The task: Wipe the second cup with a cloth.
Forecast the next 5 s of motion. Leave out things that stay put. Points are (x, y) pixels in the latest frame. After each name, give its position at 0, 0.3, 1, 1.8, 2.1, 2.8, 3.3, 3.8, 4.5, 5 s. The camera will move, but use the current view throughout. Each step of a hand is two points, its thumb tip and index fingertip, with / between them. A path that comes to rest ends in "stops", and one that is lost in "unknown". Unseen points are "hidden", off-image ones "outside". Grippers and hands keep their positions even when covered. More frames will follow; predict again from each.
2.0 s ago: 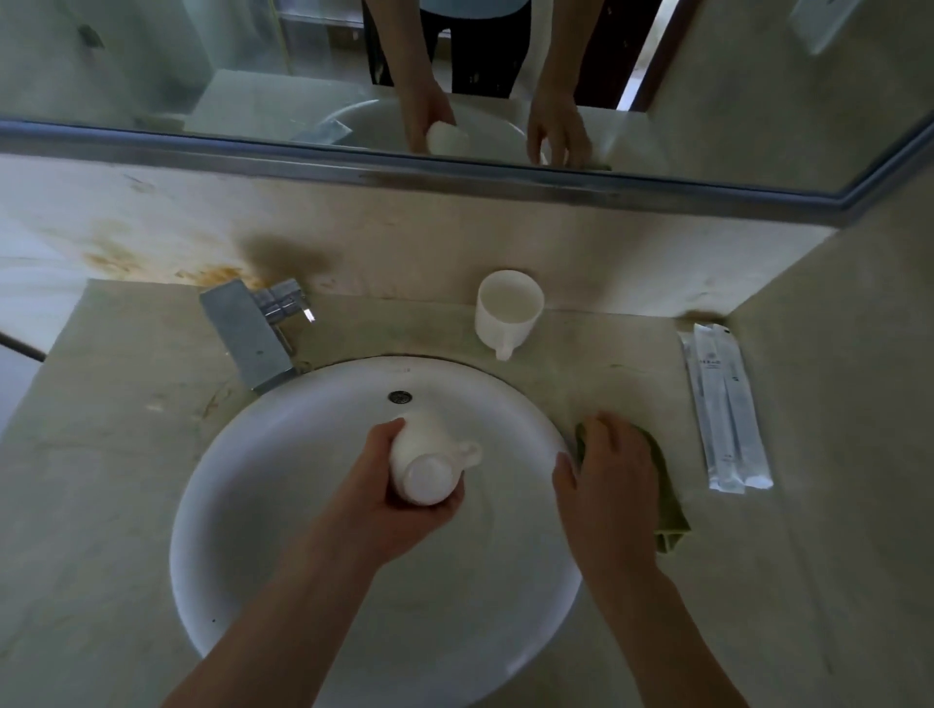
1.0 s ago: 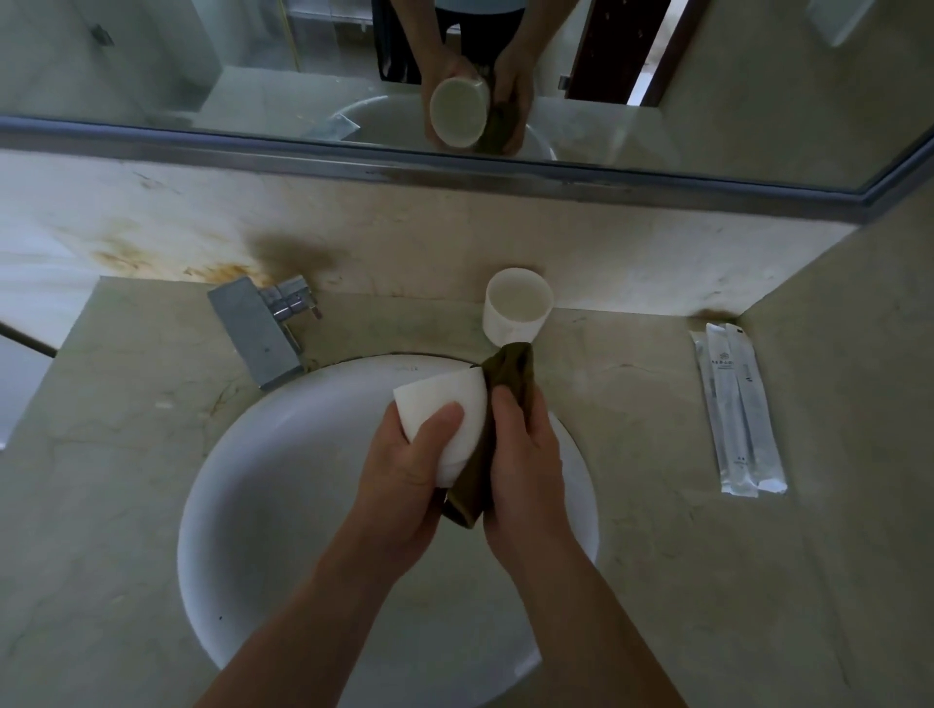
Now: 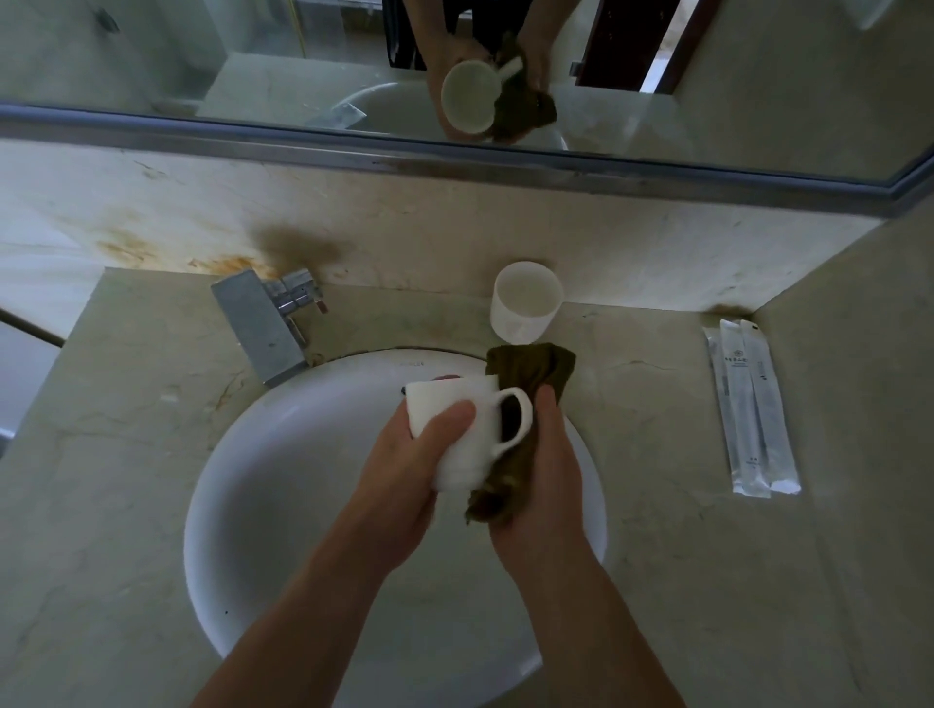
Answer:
white ceramic mug: (455, 429) (480, 422) (462, 427) (462, 427) (456, 449) (441, 432) (452, 421) (450, 423) (444, 428) (436, 429)
dark olive cloth: (521, 423) (537, 420) (515, 422) (511, 427) (512, 396) (470, 470) (485, 474) (497, 509) (492, 509) (516, 465)
left hand: (471, 410)/(474, 396) (485, 394)/(449, 342) (474, 416)/(466, 374) (406, 386)/(453, 385) (412, 394)/(461, 400) (411, 364)/(450, 406) (424, 365)/(455, 389) (438, 400)/(450, 388) (433, 384)/(454, 393) (446, 439)/(423, 396)
right hand: (529, 407)/(500, 398) (506, 420)/(523, 383) (487, 393)/(485, 377) (523, 395)/(484, 382) (511, 380)/(519, 365) (438, 471)/(440, 454) (463, 466)/(443, 439) (458, 472)/(447, 428) (462, 475)/(443, 425) (496, 438)/(485, 435)

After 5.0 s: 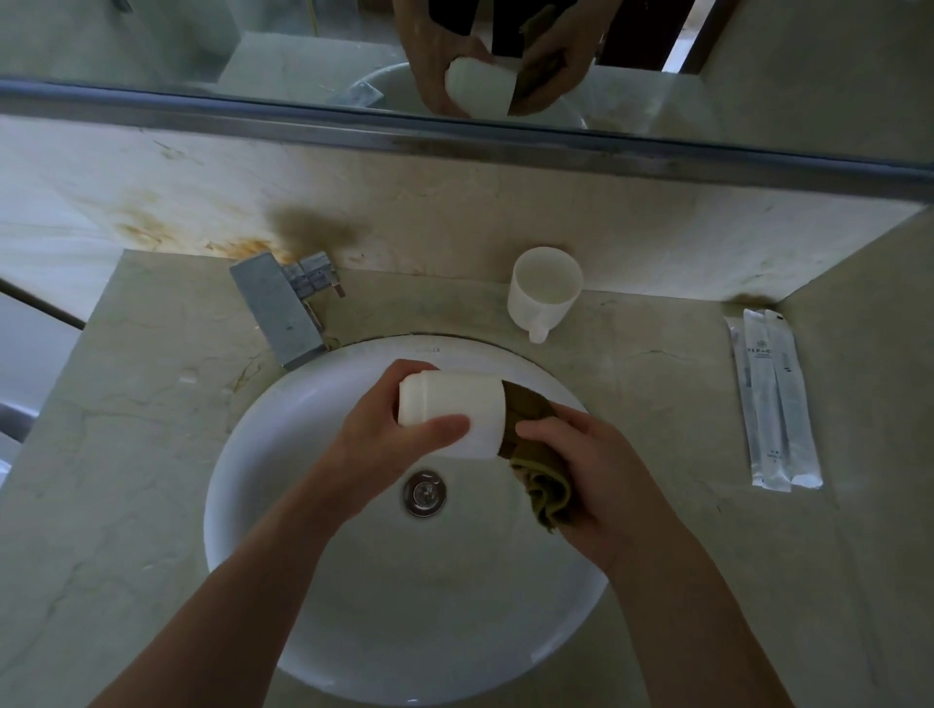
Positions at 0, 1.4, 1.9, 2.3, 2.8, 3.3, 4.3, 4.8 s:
white ceramic mug: (454, 415) (446, 389) (456, 440) (480, 429) (462, 407) (438, 397) (440, 419) (433, 397)
dark olive cloth: (536, 453) (475, 422) (486, 409) (531, 410) (515, 386) (495, 389) (494, 396) (463, 521)
left hand: (464, 425)/(441, 382) (485, 397)/(461, 366) (496, 479)/(489, 387) (514, 472)/(491, 366) (503, 440)/(469, 374) (442, 374)/(432, 352) (437, 382)/(458, 398) (414, 361)/(426, 355)
right hand: (515, 425)/(505, 422) (501, 386)/(500, 340) (490, 344)/(470, 321) (545, 374)/(493, 372) (524, 364)/(501, 367) (504, 360)/(495, 330) (494, 386)/(507, 336) (439, 462)/(418, 396)

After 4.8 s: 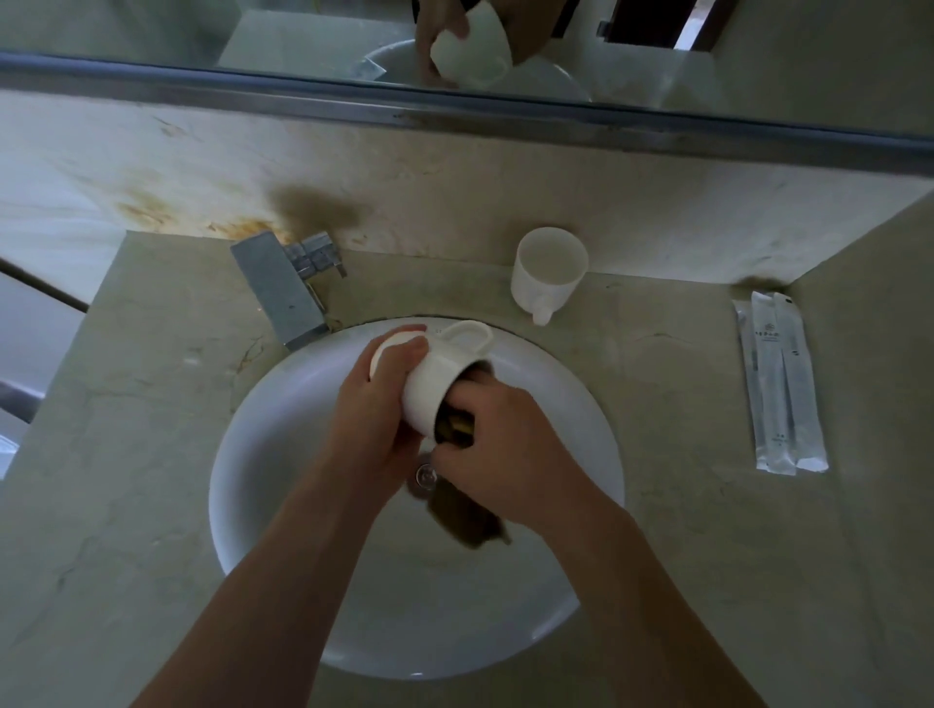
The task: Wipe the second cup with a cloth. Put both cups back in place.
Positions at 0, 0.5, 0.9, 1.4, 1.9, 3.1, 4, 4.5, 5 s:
white ceramic mug: (435, 377) (423, 408) (448, 380) (471, 394) (588, 402) (621, 293) (629, 278) stops
dark olive cloth: (464, 499) (467, 453) (498, 474) (620, 447) (705, 466) (749, 468) stops
left hand: (416, 340)/(429, 335) (408, 355)/(441, 367) (459, 374)/(450, 348) (461, 361)/(465, 354) (553, 371)/(560, 364) (632, 336)/(612, 288) (550, 312)/(559, 327) (541, 310)/(547, 323) (543, 309)/(538, 311)
right hand: (441, 441)/(420, 375) (462, 434)/(420, 403) (458, 420)/(448, 383) (613, 433)/(620, 384) (637, 470)/(654, 448) (619, 327)/(647, 263) (629, 327)/(626, 327) (623, 323)/(623, 323) (633, 322)/(640, 322)

